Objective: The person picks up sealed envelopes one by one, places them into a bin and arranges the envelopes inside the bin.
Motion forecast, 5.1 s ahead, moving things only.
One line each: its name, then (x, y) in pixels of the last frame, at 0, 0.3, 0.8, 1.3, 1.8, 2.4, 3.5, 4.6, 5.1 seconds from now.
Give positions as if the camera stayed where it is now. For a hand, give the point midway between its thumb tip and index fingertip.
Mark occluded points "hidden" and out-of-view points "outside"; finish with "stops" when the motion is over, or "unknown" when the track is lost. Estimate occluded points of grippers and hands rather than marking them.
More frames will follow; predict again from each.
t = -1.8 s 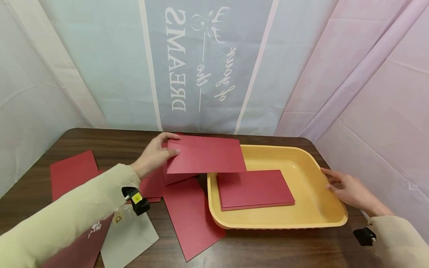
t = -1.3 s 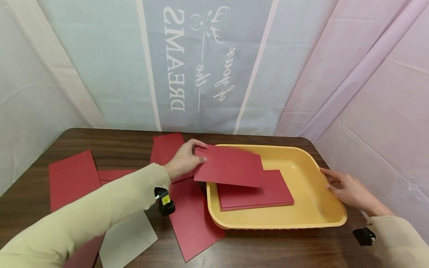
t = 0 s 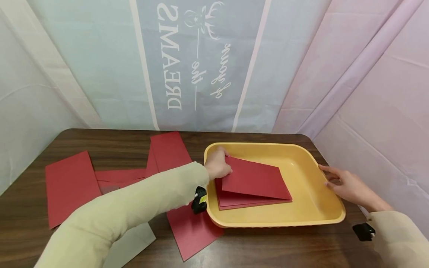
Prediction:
red envelope: (172, 153) (172, 153) (172, 153) (172, 153) (172, 153) (172, 153) (173, 157) (158, 162) (161, 164)
left hand: (233, 165) (230, 167) (228, 171) (229, 175) (230, 180) (218, 157) (172, 162) (177, 174) (177, 165)

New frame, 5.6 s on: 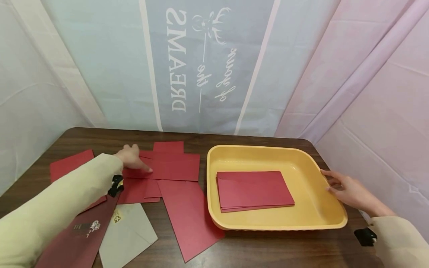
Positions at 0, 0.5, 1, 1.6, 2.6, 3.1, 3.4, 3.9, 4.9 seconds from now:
red envelope: (165, 166) (164, 167) (163, 168) (162, 169) (162, 159) (163, 142) (177, 142) (203, 155) (245, 172)

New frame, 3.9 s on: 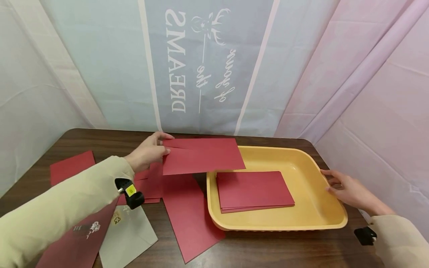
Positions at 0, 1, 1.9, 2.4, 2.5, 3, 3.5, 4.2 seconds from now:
red envelope: (202, 156) (244, 173) (256, 183) (255, 186) stops
left hand: (173, 144) (221, 158) (233, 174) (234, 180) (234, 181) (233, 177) (233, 165) (196, 181)

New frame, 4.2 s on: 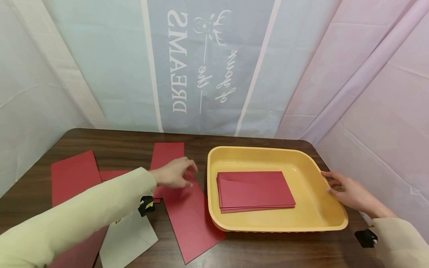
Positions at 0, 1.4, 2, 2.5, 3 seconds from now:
red envelope: (190, 216) (172, 196) (167, 184) stops
left hand: (197, 180) (164, 188) (159, 191) (146, 177) (145, 175)

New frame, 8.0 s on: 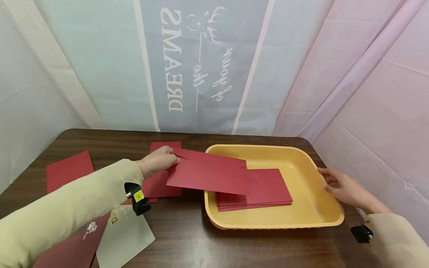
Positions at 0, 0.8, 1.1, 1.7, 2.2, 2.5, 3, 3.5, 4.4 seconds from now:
red envelope: (208, 172) (239, 181) (248, 181) (253, 183) (253, 186) stops
left hand: (177, 162) (212, 168) (221, 168) (229, 175) (225, 171) (226, 171) (226, 172) (226, 172) (193, 161)

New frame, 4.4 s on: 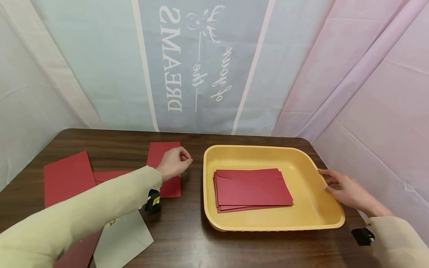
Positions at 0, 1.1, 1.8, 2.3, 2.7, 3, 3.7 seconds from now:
red envelope: (162, 165) (162, 169) (163, 173) (163, 178) (163, 182) (164, 179) (169, 177)
left hand: (193, 161) (163, 160) (162, 171) (163, 178) (165, 183) (170, 181) (163, 171)

